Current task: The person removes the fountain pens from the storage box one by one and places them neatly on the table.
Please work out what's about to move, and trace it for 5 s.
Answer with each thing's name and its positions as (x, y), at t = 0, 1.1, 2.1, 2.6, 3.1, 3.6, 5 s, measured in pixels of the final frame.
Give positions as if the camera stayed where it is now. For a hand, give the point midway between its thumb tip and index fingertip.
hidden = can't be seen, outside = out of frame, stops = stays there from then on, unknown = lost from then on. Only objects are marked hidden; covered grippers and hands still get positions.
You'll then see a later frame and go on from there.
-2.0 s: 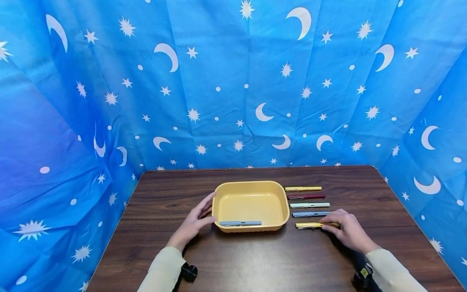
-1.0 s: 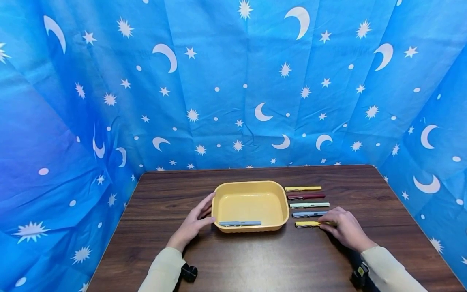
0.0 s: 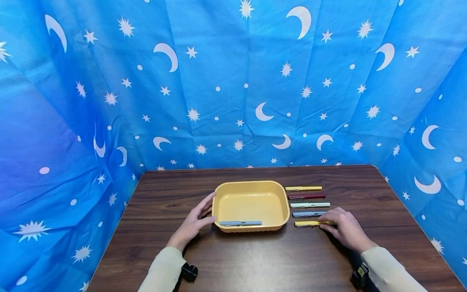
light blue fountain pen: (241, 223) (241, 223) (241, 223) (241, 223) (241, 222) (242, 222) (245, 203)
right hand: (306, 222) (293, 193) (238, 203) (235, 216) (235, 220) (236, 220) (239, 202)

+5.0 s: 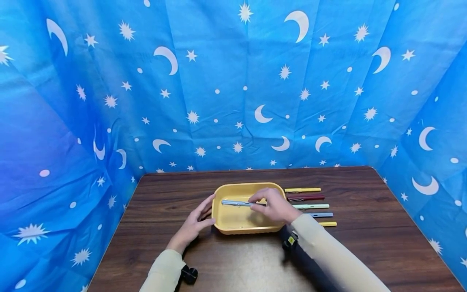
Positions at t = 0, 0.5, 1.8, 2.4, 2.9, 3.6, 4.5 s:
light blue fountain pen: (244, 204) (254, 206) (300, 207) (315, 222) (318, 233) (319, 236) (322, 234)
right hand: (239, 204) (249, 202) (295, 205) (311, 221) (314, 232) stops

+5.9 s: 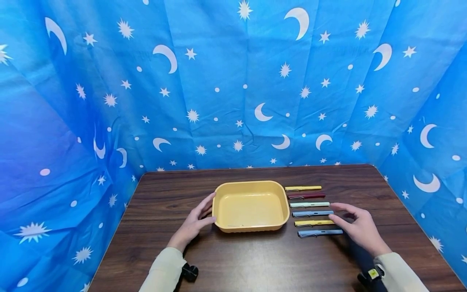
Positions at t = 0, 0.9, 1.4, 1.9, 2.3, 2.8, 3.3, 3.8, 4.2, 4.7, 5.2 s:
pale pink fountain pen: hidden hidden hidden hidden hidden (242, 224) (249, 221) (248, 217) (246, 213) (249, 206) (251, 202)
right hand: (318, 208) (265, 193) (238, 202) (233, 218) (235, 222) (237, 222) (243, 221) (243, 217) (242, 210) (243, 205) (243, 202)

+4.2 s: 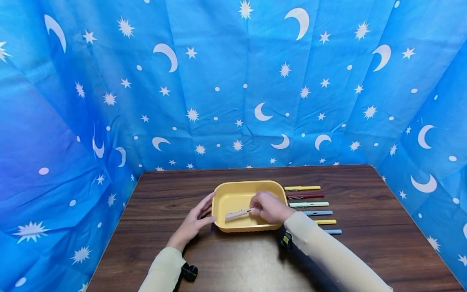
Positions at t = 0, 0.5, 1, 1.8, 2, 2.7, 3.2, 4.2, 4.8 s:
pale pink fountain pen: (246, 213) (248, 205) (250, 202) (255, 203) (258, 203) (272, 201) (290, 204) (316, 226) (321, 240)
right hand: (242, 210) (243, 204) (243, 201) (246, 204) (249, 202) (265, 203) (280, 206) (309, 225) (314, 238)

